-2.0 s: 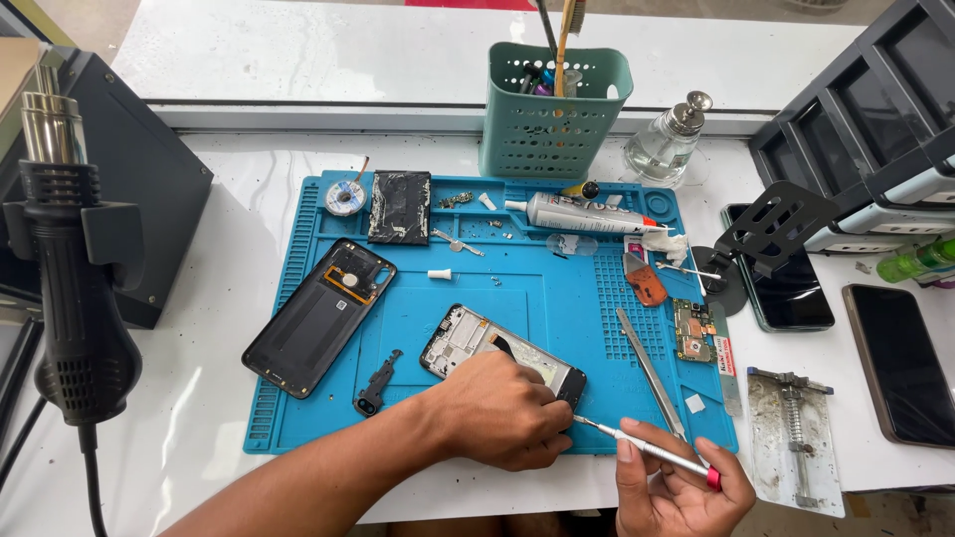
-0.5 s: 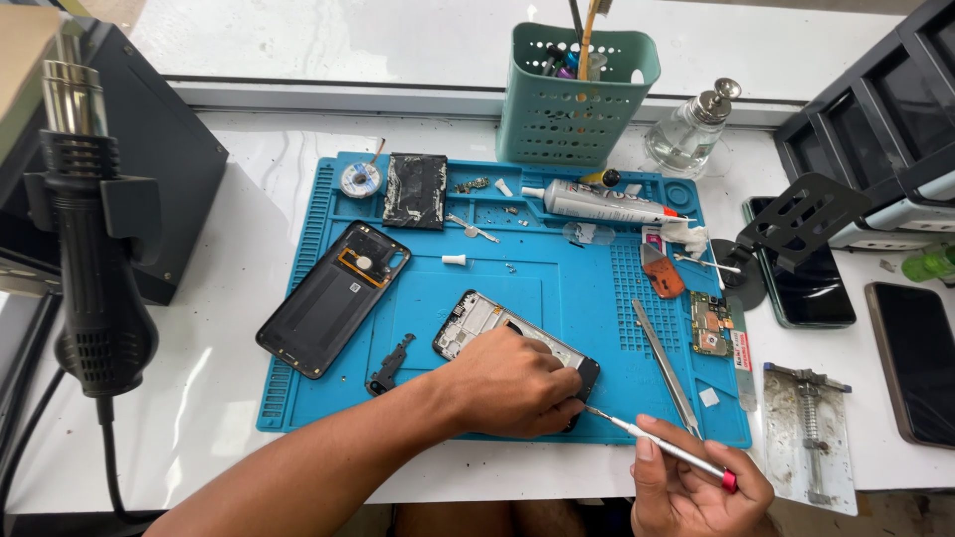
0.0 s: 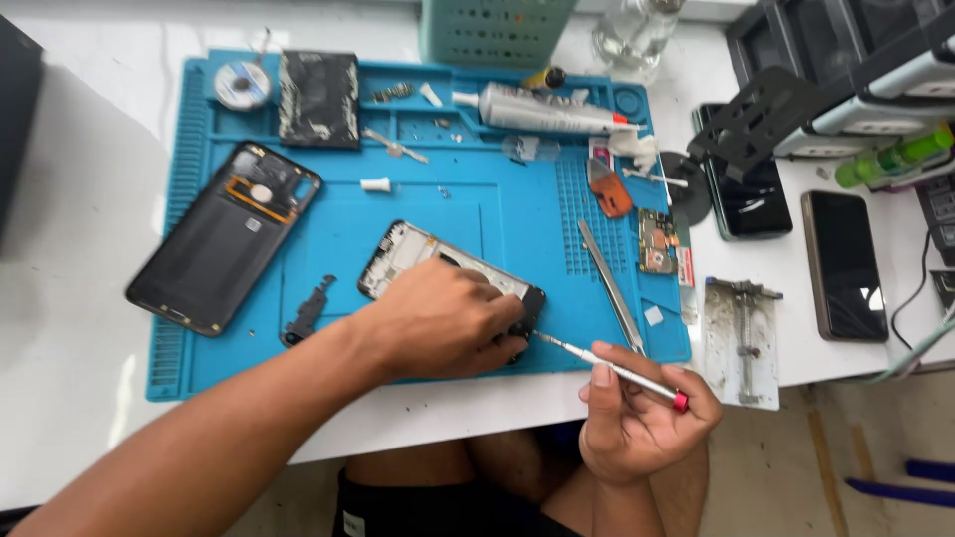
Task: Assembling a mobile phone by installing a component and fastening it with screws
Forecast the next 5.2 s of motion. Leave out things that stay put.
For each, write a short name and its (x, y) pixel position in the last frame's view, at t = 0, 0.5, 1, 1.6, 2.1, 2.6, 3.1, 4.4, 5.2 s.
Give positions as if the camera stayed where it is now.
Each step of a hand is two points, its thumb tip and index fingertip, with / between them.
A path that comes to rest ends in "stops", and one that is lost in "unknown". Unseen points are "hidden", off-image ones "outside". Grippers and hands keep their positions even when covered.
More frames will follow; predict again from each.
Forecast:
silver precision screwdriver with red cap: (615, 368) (619, 361) (613, 361) (623, 352) (621, 348) (618, 350) (615, 351) stops
opened phone chassis: (448, 276) (451, 281) (452, 276) (441, 303) stops
left hand: (519, 343)/(486, 321) (522, 344)/(516, 309) (524, 338)/(496, 326) (499, 268)/(470, 295) (389, 144)/(404, 135) (436, 176)/(449, 163) (481, 221)/(490, 195) (443, 194)/(458, 188) (431, 191)/(431, 199)
right hand: (611, 371)/(664, 375) (632, 371)/(656, 380) (626, 372)/(647, 377) (633, 370)/(648, 370) (629, 367)/(642, 366) (627, 365)/(640, 365) (623, 364)/(633, 364) (622, 367)/(632, 368) (616, 368)/(628, 369)

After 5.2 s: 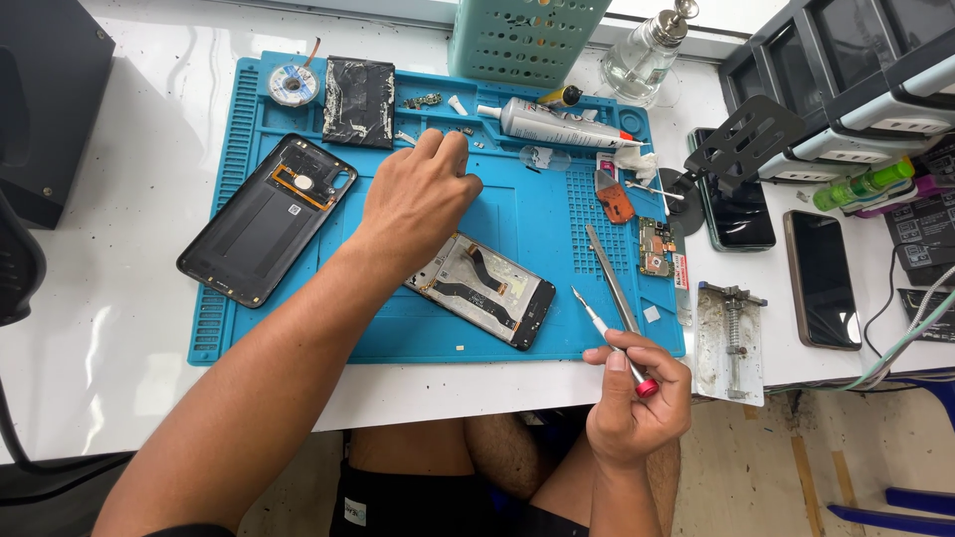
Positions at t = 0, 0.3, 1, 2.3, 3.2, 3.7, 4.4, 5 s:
silver precision screwdriver with red cap: (613, 340) (611, 339) (618, 343) (631, 331) (638, 321) (637, 311) (622, 329) (609, 320)
left hand: (453, 192)/(453, 199) (458, 184)/(453, 200) (501, 215)/(484, 219) (545, 273)/(534, 297) (553, 283)/(552, 295) (552, 290)/(555, 292) (530, 274)/(549, 259) (526, 277)/(539, 262)
right hand: (619, 354)/(629, 355) (619, 354)/(628, 354) (633, 356)/(646, 358) (678, 342)/(691, 339) (663, 320)/(701, 325) (629, 306)/(710, 296) (619, 327)/(703, 313) (604, 319)/(685, 300)

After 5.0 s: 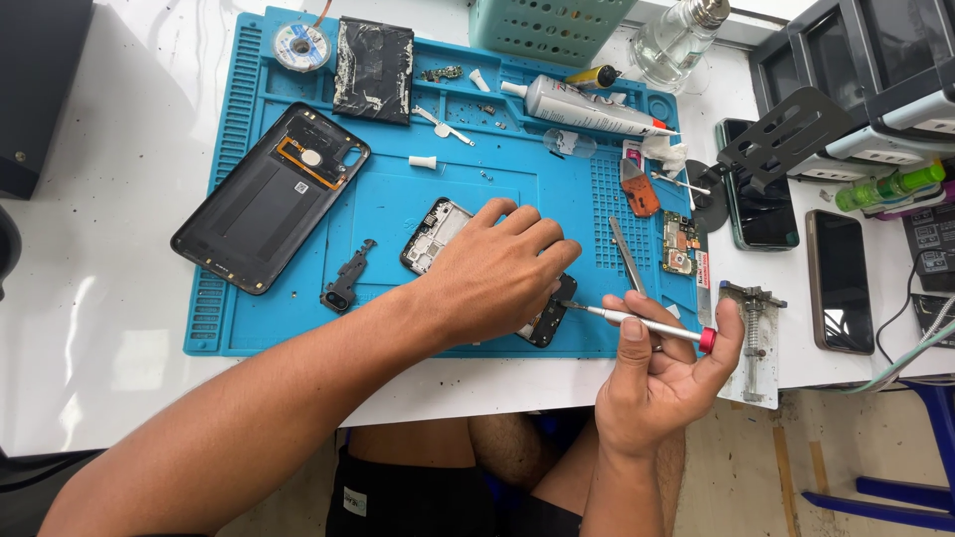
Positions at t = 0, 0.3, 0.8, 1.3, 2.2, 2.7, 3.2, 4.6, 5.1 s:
silver precision screwdriver with red cap: (639, 322) (634, 320) (604, 268) (605, 264) (620, 258) (611, 264) (617, 269) (614, 282) (632, 323)
left hand: (548, 271)/(564, 256) (549, 271)/(561, 256) (552, 264)/(552, 260) (544, 269)/(533, 269) (551, 271)/(531, 271) (553, 272)/(532, 274) (551, 273)/(535, 274) (548, 280)/(538, 274) (549, 280)/(543, 268)
right hand: (633, 321)/(723, 305) (630, 319)/(712, 301) (582, 277)/(610, 218) (589, 269)/(617, 216) (581, 273)/(627, 219) (594, 275)/(618, 218) (588, 278)/(633, 225) (579, 296)/(631, 249) (601, 324)/(672, 312)

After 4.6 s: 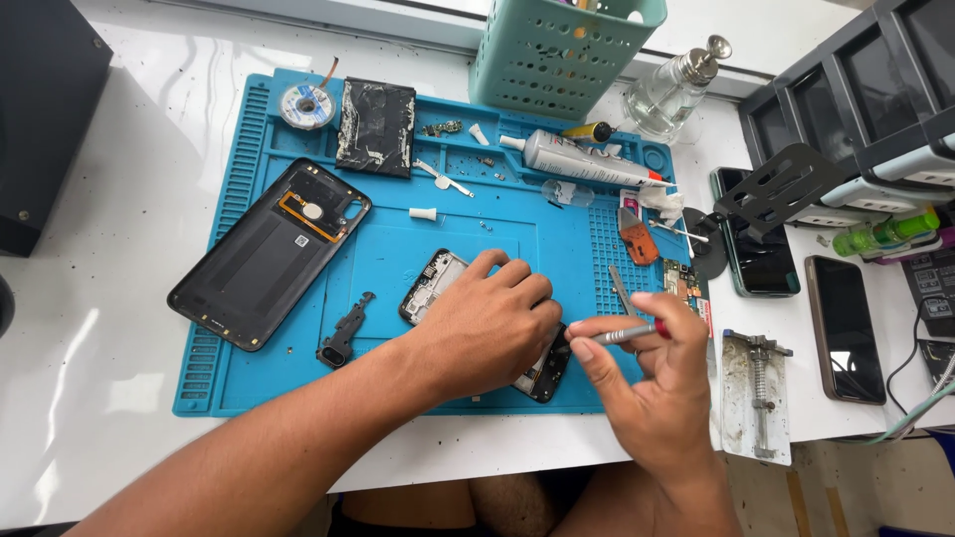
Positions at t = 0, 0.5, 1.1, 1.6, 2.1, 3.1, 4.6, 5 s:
silver precision screwdriver with red cap: (615, 336) (634, 380) (644, 386) (628, 339) (605, 288) (602, 274) hidden hidden
opened phone chassis: (486, 325) (489, 324) (488, 325) (487, 326) (489, 326) (490, 324) (580, 295) (581, 303)
left hand: (548, 330)/(538, 323) (549, 330)/(543, 317) (552, 333)/(543, 321) (553, 336)/(542, 319) (544, 336)/(545, 318) (538, 305)/(555, 291) (466, 213)/(452, 154) (589, 352)/(588, 273)
right hand: (580, 349)/(631, 303) (602, 379)/(674, 369) (624, 385)/(697, 387) (618, 372)/(612, 358) (603, 324)/(593, 296) (597, 324)/(592, 285) (548, 357)/(619, 300) (564, 364)/(609, 304)

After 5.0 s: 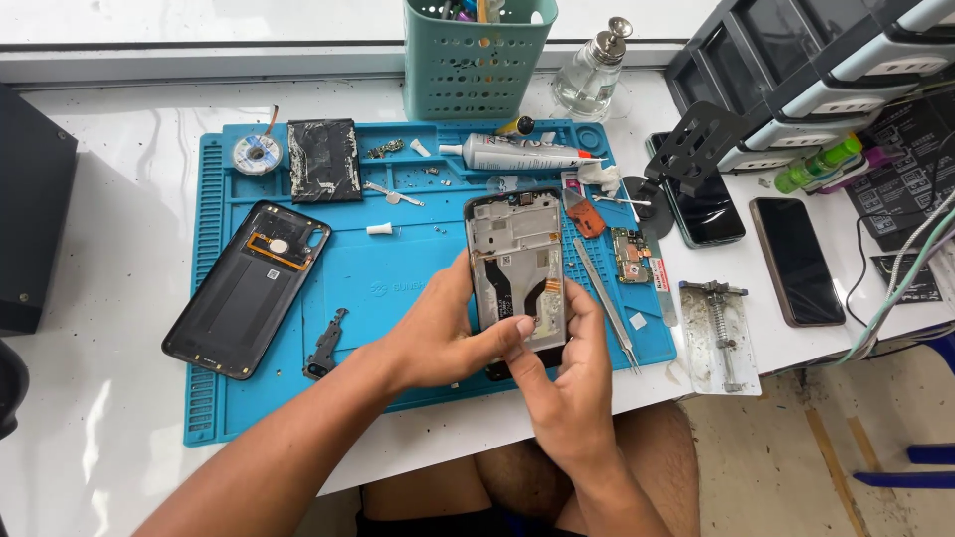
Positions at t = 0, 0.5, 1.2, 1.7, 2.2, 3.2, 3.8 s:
opened phone chassis: (518, 279) (498, 279) (515, 292) (515, 284) (518, 278) (479, 322) (480, 324)
left hand: (527, 319)/(523, 252) (509, 283)/(509, 267) (524, 306)/(520, 295) (511, 305)/(500, 312) (508, 315)/(493, 317) (502, 319)/(499, 304) (505, 322)/(499, 301)
right hand: (511, 335)/(547, 276) (501, 366)/(526, 293) (517, 307)/(521, 274) (496, 288)/(500, 287) (501, 304)/(512, 303) (591, 365)/(601, 357) (613, 273)/(646, 259)

